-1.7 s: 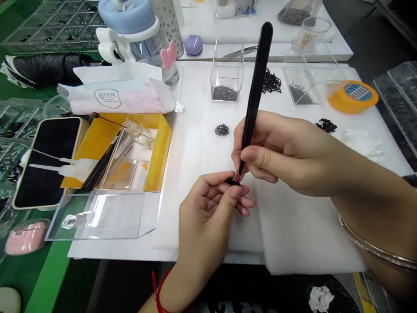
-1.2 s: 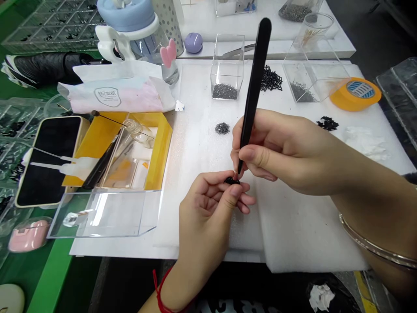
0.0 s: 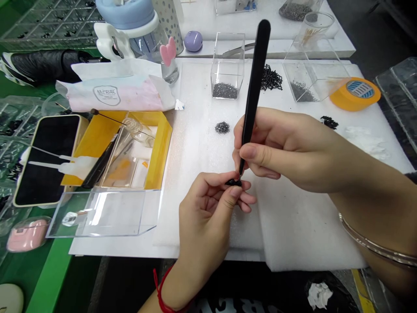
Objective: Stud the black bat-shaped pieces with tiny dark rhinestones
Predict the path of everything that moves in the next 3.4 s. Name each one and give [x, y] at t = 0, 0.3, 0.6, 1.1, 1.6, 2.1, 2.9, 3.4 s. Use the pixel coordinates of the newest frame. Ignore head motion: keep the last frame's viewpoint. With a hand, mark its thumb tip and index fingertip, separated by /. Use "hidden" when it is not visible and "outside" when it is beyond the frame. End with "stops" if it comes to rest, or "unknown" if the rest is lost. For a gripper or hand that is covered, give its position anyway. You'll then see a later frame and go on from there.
black tweezers: [253, 96] [252, 100] [257, 106] [256, 110] [254, 112] [254, 112] [253, 111] [249, 108]
right hand: [238, 152]/[236, 150] [236, 156]/[238, 153] [238, 145]/[240, 146] [240, 143]/[242, 148] [239, 147]/[241, 151] [239, 147]/[241, 152] [239, 153]/[240, 155] [233, 154]/[238, 156]

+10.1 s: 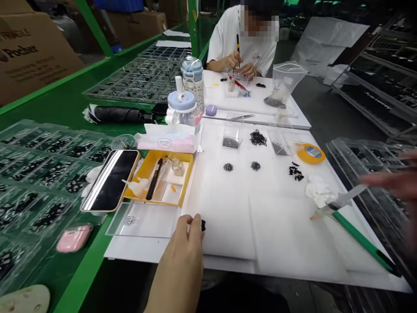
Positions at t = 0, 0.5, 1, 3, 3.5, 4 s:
black tweezers: hidden [262, 153] [258, 153] [256, 159] [254, 161] [257, 156]
black bat-shaped piece: [203, 225] [221, 225] [243, 225] hidden hidden hidden
left hand: [188, 238]/[199, 219] [196, 235]/[215, 225] [232, 233]/[247, 221] unknown

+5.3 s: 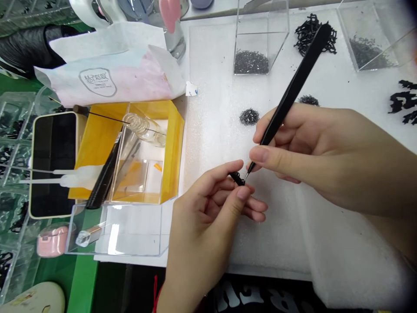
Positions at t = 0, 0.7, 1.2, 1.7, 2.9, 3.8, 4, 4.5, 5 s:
black tweezers: [288, 98] [291, 99] [287, 101] [288, 102] hidden [283, 108] [280, 111] [274, 117] hidden
black bat-shaped piece: [237, 178] [236, 178] [237, 179] [238, 180] [236, 179] [230, 180] [231, 181] [228, 181] [224, 178]
left hand: [250, 185]/[247, 164] [252, 186]/[249, 166] [249, 183]/[246, 165] [252, 184]/[249, 167] [248, 187]/[245, 158] [246, 184]/[240, 157] [246, 182]/[242, 157] [243, 181]/[238, 158] [240, 179]/[230, 158]
right hand: [244, 160]/[253, 153] [251, 155]/[258, 154] [249, 160]/[256, 160] [253, 156]/[262, 162] unknown

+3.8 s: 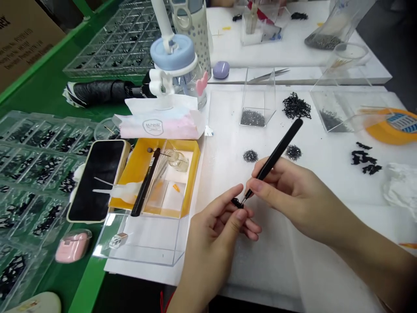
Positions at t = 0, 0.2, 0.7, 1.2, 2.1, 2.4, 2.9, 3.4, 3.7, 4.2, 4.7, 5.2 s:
black tweezers: [274, 158] [272, 160] [268, 163] [383, 120] [354, 126] [324, 139] [317, 141] [311, 143] [313, 140] [310, 139] stops
left hand: [249, 208]/[245, 186] [249, 206]/[246, 186] [247, 205]/[243, 186] [245, 203]/[237, 186] [248, 206]/[241, 194] [247, 207]/[244, 195] [247, 209]/[248, 196] stops
right hand: [248, 179]/[251, 182] [247, 180]/[250, 184] [245, 180]/[252, 184] [310, 137]/[313, 136] [311, 144]/[314, 144] [286, 161]/[287, 159] [283, 164]/[284, 163] [279, 165]/[281, 165] [280, 164]/[282, 163] [278, 164]/[279, 162] [278, 162]/[279, 160] [275, 162]/[277, 162]

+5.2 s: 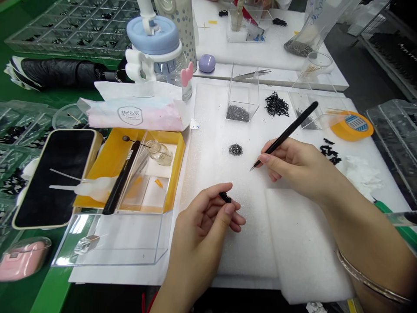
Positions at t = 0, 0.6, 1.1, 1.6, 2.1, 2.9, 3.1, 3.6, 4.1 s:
black tweezers: [285, 135] [284, 135] [285, 134] [279, 152] [283, 150] [275, 153] [277, 151] [270, 153] [268, 153]
black bat-shaped piece: [225, 197] [226, 197] [226, 197] [214, 193] [220, 194] [220, 195] [220, 195] [222, 196] [224, 197]
left hand: [234, 201]/[234, 187] [235, 203]/[235, 188] [234, 202]/[234, 187] [218, 196]/[222, 182] [223, 196]/[225, 185] [226, 196]/[227, 186] [226, 196]/[226, 185] [226, 197]/[229, 186] [227, 198]/[231, 186]
right hand: [258, 156]/[259, 156] [258, 156]/[258, 156] [257, 154]/[260, 155] [241, 178]/[243, 168] [238, 174]/[242, 172] [237, 173]/[242, 174] [239, 174]/[242, 169] [241, 171]/[241, 173] [239, 170]/[240, 172]

